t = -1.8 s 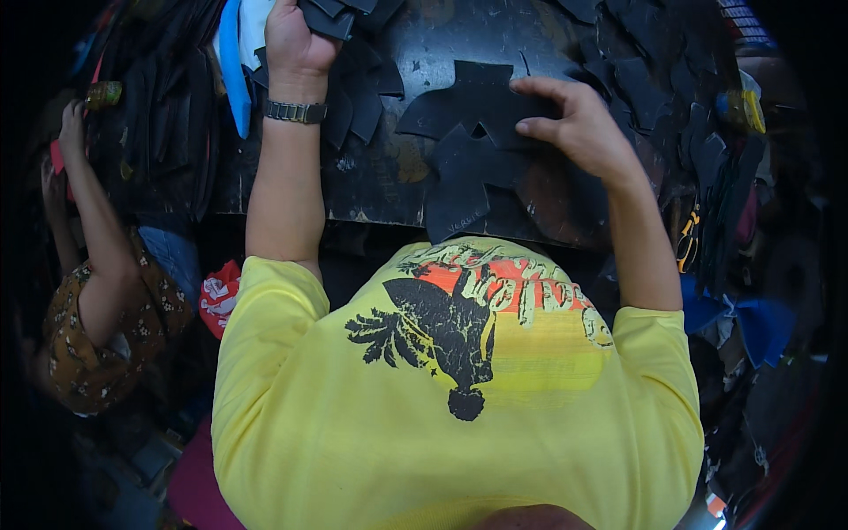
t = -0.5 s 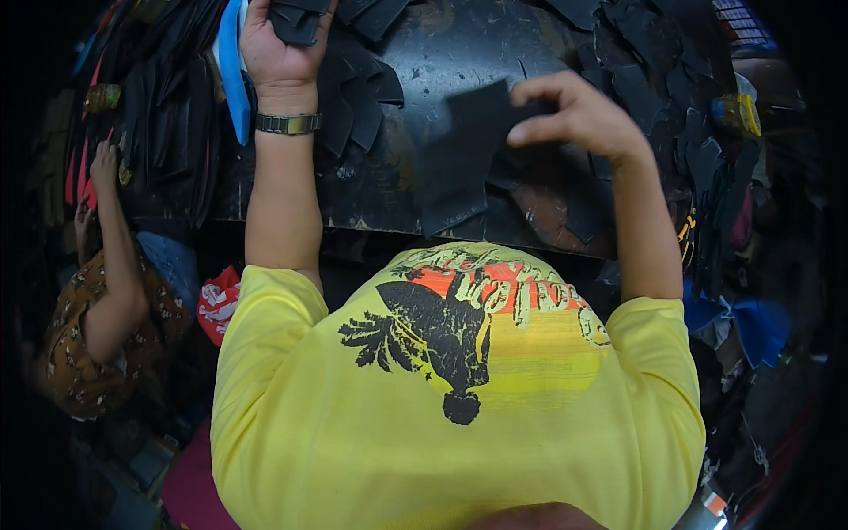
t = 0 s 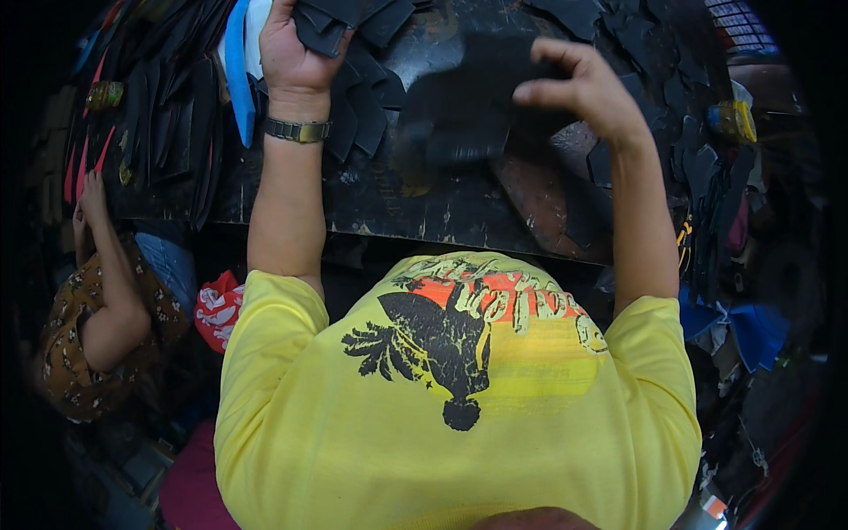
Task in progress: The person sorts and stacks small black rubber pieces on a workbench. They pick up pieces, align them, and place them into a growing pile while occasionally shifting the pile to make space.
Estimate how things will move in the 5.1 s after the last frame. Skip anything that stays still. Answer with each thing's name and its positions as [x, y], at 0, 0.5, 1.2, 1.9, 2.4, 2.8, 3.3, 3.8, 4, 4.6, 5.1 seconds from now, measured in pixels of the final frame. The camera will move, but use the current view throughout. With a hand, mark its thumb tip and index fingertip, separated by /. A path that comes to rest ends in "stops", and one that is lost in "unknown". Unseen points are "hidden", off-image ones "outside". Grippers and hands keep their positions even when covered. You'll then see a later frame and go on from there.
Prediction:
small stack of black rubber pieces: [329, 20] [347, 31] [461, 24] [443, 25] [432, 33] [422, 34] [382, 58] [373, 24] [367, 15] [366, 13] outside
black winged rubber piece: [484, 79] [507, 45] [479, 96] stops
black winged rubber piece: [464, 113] [501, 80] hidden hidden hidden hidden [489, 66] stops
black winged rubber piece: hidden hidden [473, 19] [546, 24] [523, 75] [517, 80] [529, 186] [498, 216] [495, 178] [501, 164] [501, 164]
left hand: outside outside [445, 24]/[465, 32] [428, 5]/[461, 11] outside outside outside outside outside outside outside
right hand: [516, 98]/[514, 68] [558, 69]/[553, 42] [536, 60]/[528, 38] [591, 18]/[596, 15] [572, 74]/[572, 55] [566, 81]/[566, 58] [570, 145]/[561, 119] [514, 177]/[505, 163] [518, 149]/[504, 133] [544, 86]/[550, 60] [492, 51]/[491, 16]

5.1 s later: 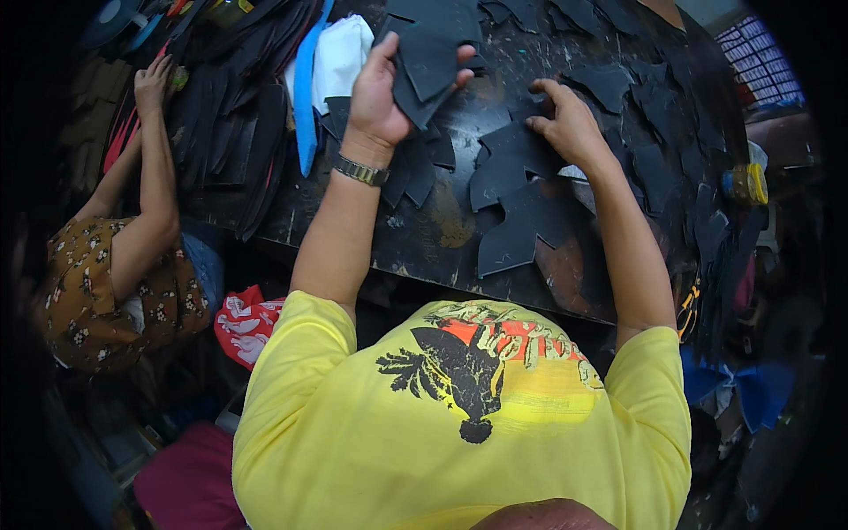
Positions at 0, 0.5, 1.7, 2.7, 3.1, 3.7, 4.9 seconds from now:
small stack of black rubber pieces: [429, 56] [455, 60] [354, 44] [409, 28] [437, 23] [460, 29] [446, 52]
fanned pile of black rubber pieces: [430, 57] [430, 57] [430, 57] [430, 57] [430, 57] [430, 57] [453, 90]
black winged rubber piece: hidden [462, 51] [589, 55] [476, 27] [471, 49] [474, 69] [456, 70]
black winged rubber piece: hidden hidden hidden hidden hidden [463, 23] [440, 28]
left hand: [386, 34]/[442, 27] [422, 39]/[473, 39] [313, 42]/[336, 17] [418, 46]/[393, 46] [437, 28]/[395, 36] [450, 42]/[415, 21] [416, 51]/[433, 51]
right hand: [530, 119]/[532, 86] [519, 110]/[527, 78] [618, 75]/[624, 69] [496, 23]/[485, 1] [488, 54]/[490, 44] [484, 69]/[486, 55] [470, 58]/[476, 28]

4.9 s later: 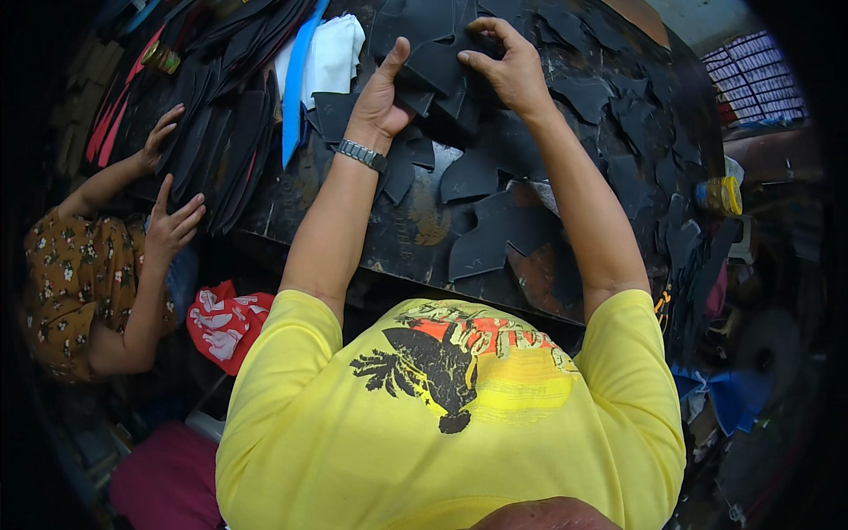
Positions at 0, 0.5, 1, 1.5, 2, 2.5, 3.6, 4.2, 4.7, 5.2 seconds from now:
small stack of black rubber pieces: [435, 46] [434, 55] [532, 162] [496, 225] [495, 253] [495, 271] [491, 267] [490, 277] stops
fanned pile of black rubber pieces: [444, 93] [435, 96] [525, 197] [487, 263] [481, 262] [478, 300] [469, 308] [480, 326] [495, 321] [500, 319]
black winged rubber piece: [444, 66] [449, 76] [543, 194] [508, 256] [501, 259] [501, 270] [499, 279] [502, 283] [506, 290] [505, 293]
black winged rubber piece: [431, 20] [432, 26] [528, 117] [496, 178] [499, 180] [502, 184] [482, 200] [478, 207] [485, 211] [484, 213]
left hand: [405, 44]/[421, 44] [413, 52]/[430, 52] [496, 143]/[507, 147] [472, 208]/[486, 206] [430, 156]/[482, 174] [429, 153]/[484, 176] [434, 177]/[473, 188] [433, 186]/[473, 198] [440, 191]/[477, 201] [443, 190]/[480, 200]
right hand: [459, 54]/[470, 24] [474, 67]/[490, 22] [577, 160]/[589, 110] [538, 201]/[552, 151] [566, 167]/[570, 160] [574, 173]/[577, 163] [505, 61]/[526, 29] [543, 163]/[534, 138] [570, 170]/[556, 147] [553, 203]/[549, 162]

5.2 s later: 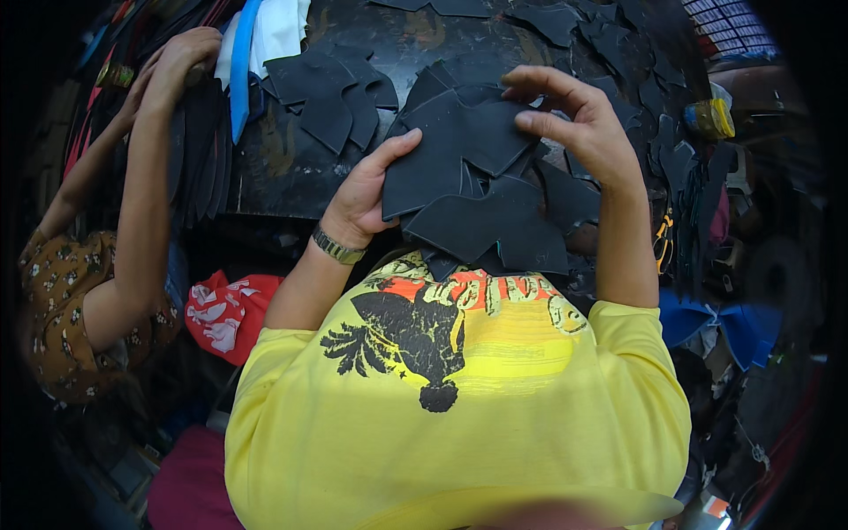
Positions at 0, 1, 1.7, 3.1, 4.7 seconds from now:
small stack of black rubber pieces: [477, 212] [462, 221] [476, 209] [467, 219] [490, 219]
fanned pile of black rubber pieces: [474, 236] [461, 241] [476, 236] [473, 245] [491, 241]
black winged rubber piece: [490, 225] [475, 244] [490, 245] [490, 247] [497, 241]
black winged rubber piece: [453, 146] [444, 174] [454, 46] [469, 40] [469, 40]
black winged rubber piece: hidden hidden [462, 168] [451, 170] [506, 85]
left hand: [405, 128]/[448, 133] [398, 136]/[445, 142] [405, 142]/[449, 147] [403, 142]/[452, 147] [431, 151]/[470, 156]
right hand: [521, 119]/[508, 80] [501, 180]/[480, 113] [488, 40]/[479, 27] [506, 148]/[487, 103] [541, 15]/[546, 10]

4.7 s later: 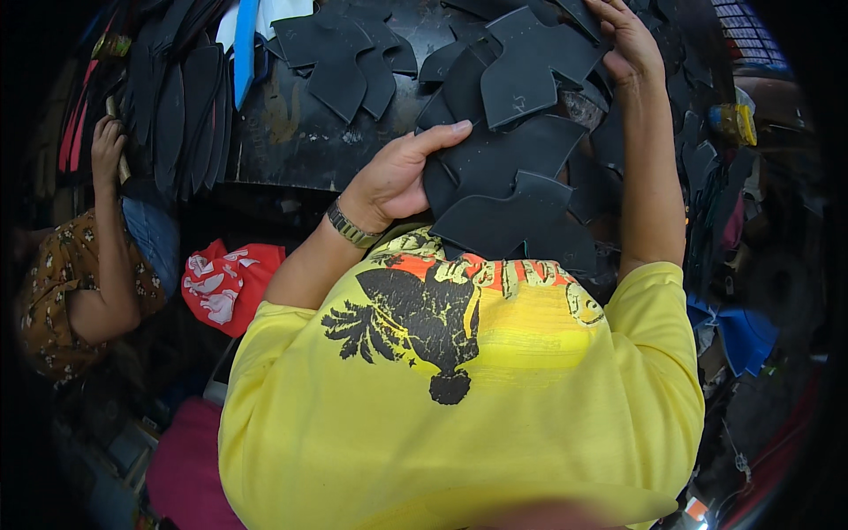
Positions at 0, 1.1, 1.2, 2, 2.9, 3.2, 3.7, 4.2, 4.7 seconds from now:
small stack of black rubber pieces: [510, 199] [508, 193] [508, 188] [501, 184] [492, 193] [488, 185] [485, 180] [493, 180] [482, 175]
fanned pile of black rubber pieces: [510, 223] [512, 222] [511, 217] [503, 215] [493, 216] [490, 213] [493, 206] [495, 206] [484, 201]
black winged rubber piece: [517, 223] [519, 230] [518, 225] [512, 225] [503, 216] [501, 216] [504, 210] stops
black winged rubber piece: [533, 60] outside outside [509, 0] [509, 0] [509, 0] hidden hidden hidden
black winged rubber piece: [504, 152] [501, 102] [504, 97] [499, 101] [486, 100] [462, 37] outside hidden hidden
left hand: [452, 121]/[493, 130] [450, 134]/[489, 143] [448, 133]/[487, 142] [447, 129]/[484, 135] [425, 115]/[471, 124] [416, 113]/[466, 119] [436, 143]/[462, 139] [414, 132]/[448, 133] [414, 130]/[446, 130]
right hand: outside [574, 13]/outside [587, 3]/outside [518, 13]/[501, 4] [521, 47]/[490, 22] outside outside outside [543, 182]/[542, 131]

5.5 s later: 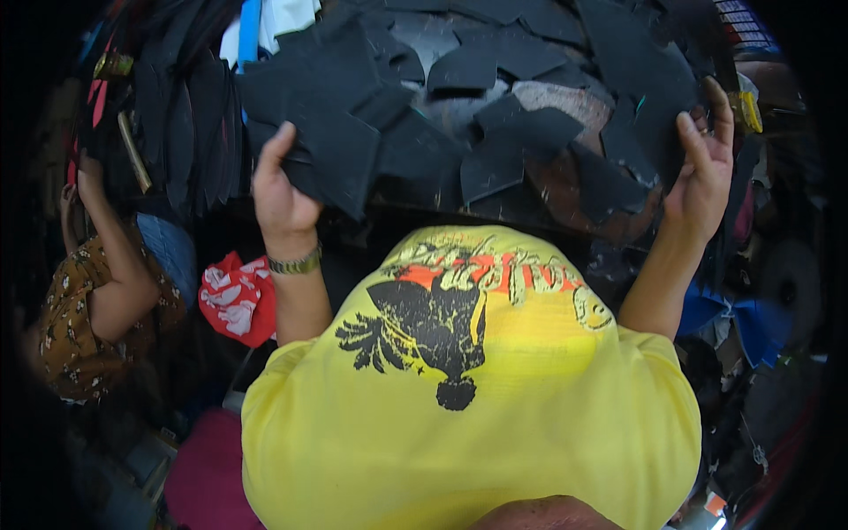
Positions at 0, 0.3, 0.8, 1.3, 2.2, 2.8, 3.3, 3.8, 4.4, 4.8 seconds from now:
small stack of black rubber pieces: [325, 113] [320, 128] [334, 125] [340, 127] [363, 185] [371, 173] [365, 173] [348, 158] [323, 157] [329, 158]
fanned pile of black rubber pieces: [325, 126] [319, 141] [330, 137] [336, 140] [362, 192] [369, 180] [363, 179] [347, 165] [323, 163] [328, 165]
black winged rubber piece: [514, 143] [514, 143] [514, 143] [514, 143] [514, 143] [514, 143] [514, 143] [513, 135] [475, 160] [475, 160]
black winged rubber piece: [643, 86] [634, 87] [661, 116] [663, 122] [390, 219] [394, 208] [395, 207] [377, 190] [360, 185] [364, 182]
black winged rubber piece: [607, 183] [607, 183] [607, 183] [607, 183] [607, 183] [599, 187] [632, 176] [665, 171] stops
left hand: [275, 132]/[303, 110] [261, 143]/[287, 117] [271, 146]/[300, 119] [274, 142]/[304, 118] [305, 170]/[343, 156] [309, 163]/[347, 146] [304, 166]/[341, 148] [282, 160]/[318, 137] [266, 166]/[298, 141] [272, 164]/[301, 143]
right hand: [678, 116]/[704, 78] [668, 119]/[677, 76] [683, 120]/[701, 83] [686, 136]/[698, 102] [486, 172]/[472, 119] [610, 211]/[626, 167] [646, 194]/[653, 154] [574, 167]/[585, 119] [560, 99]/[557, 57] [557, 71]/[535, 50]

